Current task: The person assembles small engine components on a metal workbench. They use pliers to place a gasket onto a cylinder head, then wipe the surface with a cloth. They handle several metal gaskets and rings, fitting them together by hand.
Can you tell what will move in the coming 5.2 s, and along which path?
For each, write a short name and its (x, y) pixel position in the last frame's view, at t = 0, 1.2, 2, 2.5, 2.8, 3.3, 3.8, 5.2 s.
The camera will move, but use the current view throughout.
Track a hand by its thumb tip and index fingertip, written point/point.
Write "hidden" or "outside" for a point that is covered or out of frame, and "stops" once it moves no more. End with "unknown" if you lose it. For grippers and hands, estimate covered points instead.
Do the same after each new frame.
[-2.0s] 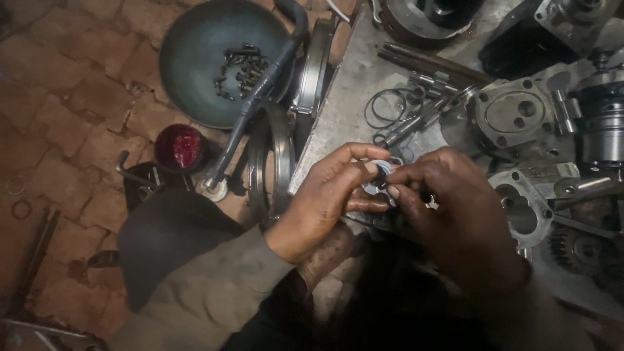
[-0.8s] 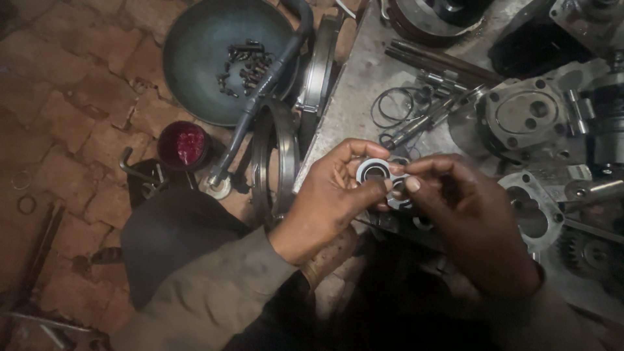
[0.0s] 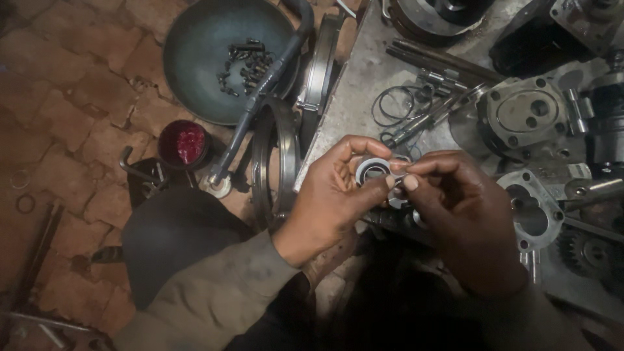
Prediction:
figure-eight metal bushing block: (384, 180) (380, 178) (377, 166) (383, 172) (386, 170) (389, 169) (396, 169) (422, 166)
black curved rubber seal: (385, 176) (378, 173) (380, 170) (382, 168) (384, 166) (387, 166) (396, 169) (423, 167)
left hand: (390, 184)/(388, 155) (393, 179)/(380, 158) (384, 164)/(370, 145) (395, 172)/(377, 152) (397, 170)/(379, 150) (400, 169)/(380, 149) (387, 169)/(387, 143) (406, 186)/(420, 138)
right hand: (410, 186)/(409, 177) (410, 188)/(432, 181) (392, 198)/(414, 180) (406, 196)/(431, 168) (407, 194)/(425, 168) (411, 195)/(427, 169) (423, 185)/(432, 157) (450, 169)/(443, 146)

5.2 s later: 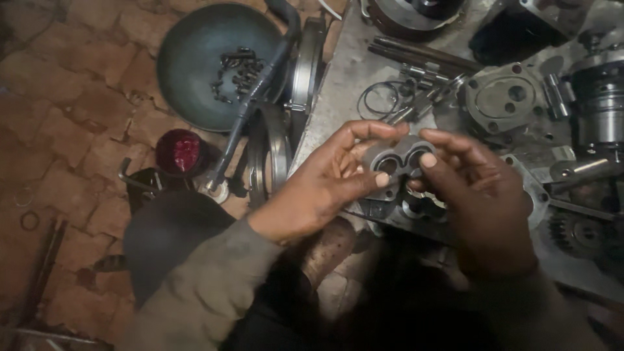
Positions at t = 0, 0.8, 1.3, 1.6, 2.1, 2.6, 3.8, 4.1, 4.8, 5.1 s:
figure-eight metal bushing block: (401, 159) (410, 153) (384, 158) (321, 127) (321, 142) (323, 145) (314, 141) stops
figure-eight metal bushing block: hidden hidden hidden (424, 173) (424, 173) (426, 173) (362, 149) (325, 125) (335, 122) (339, 114)
black curved rubber seal: (402, 160) (409, 153) (384, 156) (321, 125) (321, 141) (323, 143) (319, 140) hidden hidden hidden
left hand: (385, 179)/(397, 132) (390, 178)/(394, 131) (370, 182)/(375, 138) (319, 144)/(313, 116) (319, 156)/(308, 127) (318, 163)/(308, 130) (360, 171)/(364, 149) (330, 133)/(334, 133) (330, 136)/(342, 117) (320, 127)/(335, 103)
right hand: (428, 161)/(422, 139) (439, 156)/(433, 131) (401, 182)/(407, 137) (434, 160)/(442, 130) (442, 169)/(453, 152) (436, 186)/(437, 155) (414, 157)/(413, 140) (404, 147)/(413, 138) (397, 140)/(402, 137) (400, 133)/(408, 124)

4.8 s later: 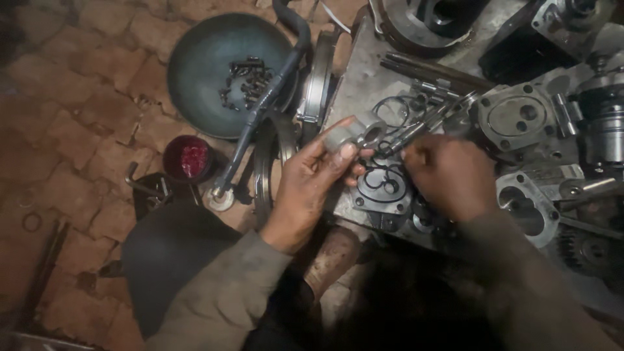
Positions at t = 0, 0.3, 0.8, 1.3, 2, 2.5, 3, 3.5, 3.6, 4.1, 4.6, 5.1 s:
figure-eight metal bushing block: (355, 136) (357, 127) (347, 139) (358, 154) (387, 168) (383, 154) (374, 155) (371, 162) (371, 164) (372, 163) (375, 163) (314, 127)
left hand: (348, 149)/(358, 130) (338, 139)/(351, 116) (353, 164)/(338, 120) (373, 182)/(353, 121) (378, 166)/(387, 137) (368, 156)/(366, 123) (358, 148)/(354, 126) (371, 164)/(355, 132) (374, 163)/(358, 131) (370, 164)/(362, 130) (358, 158)/(365, 129) (293, 129)/(296, 103)
right hand: (409, 154)/(413, 150) (413, 146)/(420, 138) (424, 140)/(421, 130) (449, 155)/(449, 148) (398, 177)/(400, 166) (398, 185)/(399, 171) (375, 193)/(382, 174) (386, 184)/(397, 158) (388, 184)/(393, 161) (384, 184)/(385, 161) (380, 188)/(381, 161) (393, 175)/(405, 144)

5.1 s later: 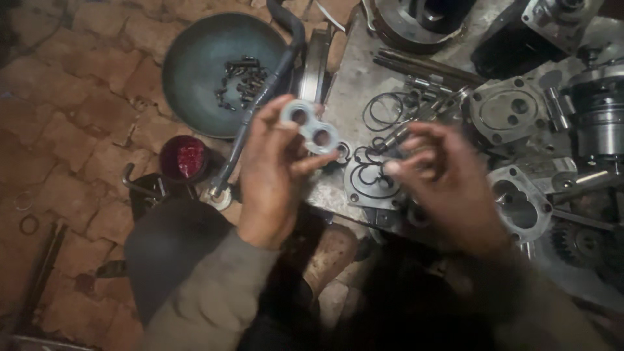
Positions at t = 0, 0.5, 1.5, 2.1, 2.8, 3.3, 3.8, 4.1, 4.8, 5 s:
figure-eight metal bushing block: (310, 127) (315, 139) (365, 168) (363, 171) (355, 172) (355, 170) (366, 170) (369, 169) (368, 165) (367, 161)
black curved rubber seal: (375, 159) (376, 163) (369, 163) (366, 169) (355, 170) (356, 171) (366, 171) (369, 170) (368, 163) (366, 159)
left hand: (290, 129)/(293, 103) (295, 131)/(301, 111) (343, 161)/(353, 138) (347, 160)/(354, 138) (358, 165)/(346, 141) (350, 153)/(359, 135) (361, 164)/(362, 144) (365, 165)/(362, 144) (366, 168)/(359, 142) (364, 168)/(358, 140)
right hand: (390, 174)/(402, 144) (400, 178)/(399, 162) (381, 161)/(382, 156) (374, 167)/(379, 160) (367, 180)/(368, 164) (368, 181)/(364, 168) (381, 177)/(382, 162) (387, 173)/(385, 157) (390, 179)/(385, 145) (390, 180)/(388, 148)

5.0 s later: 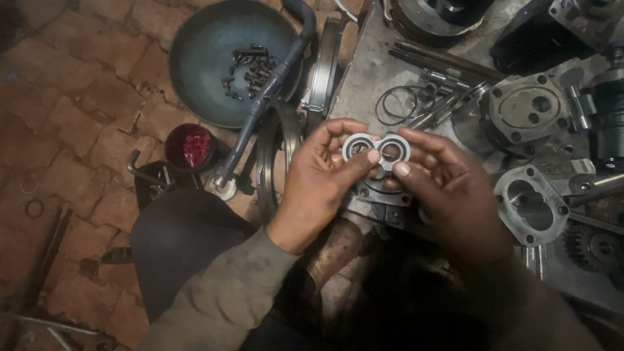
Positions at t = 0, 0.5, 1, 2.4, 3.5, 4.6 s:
figure-eight metal bushing block: (376, 151) (373, 153) (379, 153) (381, 156) (380, 156) (407, 155)
black curved rubber seal: (377, 149) (374, 152) (379, 152) (383, 153) (382, 153) (408, 155)
left hand: (373, 158)/(367, 130) (371, 155)/(361, 129) (371, 158)/(366, 131) (382, 156)/(371, 134) (383, 158)/(372, 136) (385, 150)/(391, 133)
right hand: (400, 172)/(398, 139) (394, 170)/(394, 134) (391, 173)/(399, 130) (400, 163)/(399, 136) (403, 171)/(395, 136) (426, 146)/(424, 132)

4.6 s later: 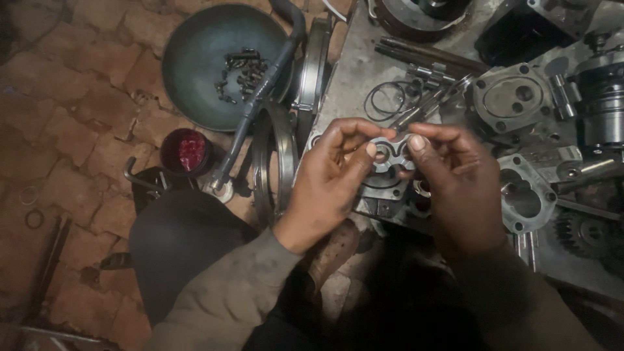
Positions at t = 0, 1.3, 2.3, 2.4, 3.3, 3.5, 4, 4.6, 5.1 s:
figure-eight metal bushing block: (394, 152) (409, 152) (405, 150) (404, 148) (405, 147) (406, 147) (395, 153) stops
black curved rubber seal: (395, 151) (408, 152) (405, 149) (404, 147) (404, 146) (405, 146) (394, 152) stops
left hand: (372, 148)/(377, 130) (388, 168)/(393, 131) (387, 166)/(388, 125) (387, 166)/(388, 124) (383, 162)/(387, 122) (378, 161)/(384, 124) (371, 147)/(376, 129) (369, 151)/(378, 127) (381, 148)/(379, 129)
right hand: (412, 142)/(410, 128) (424, 140)/(426, 128) (409, 151)/(410, 121) (406, 149)/(409, 121) (409, 148)/(414, 128) (409, 147)/(413, 129) (397, 156)/(403, 134) (397, 157)/(402, 132) (404, 148)/(402, 131)

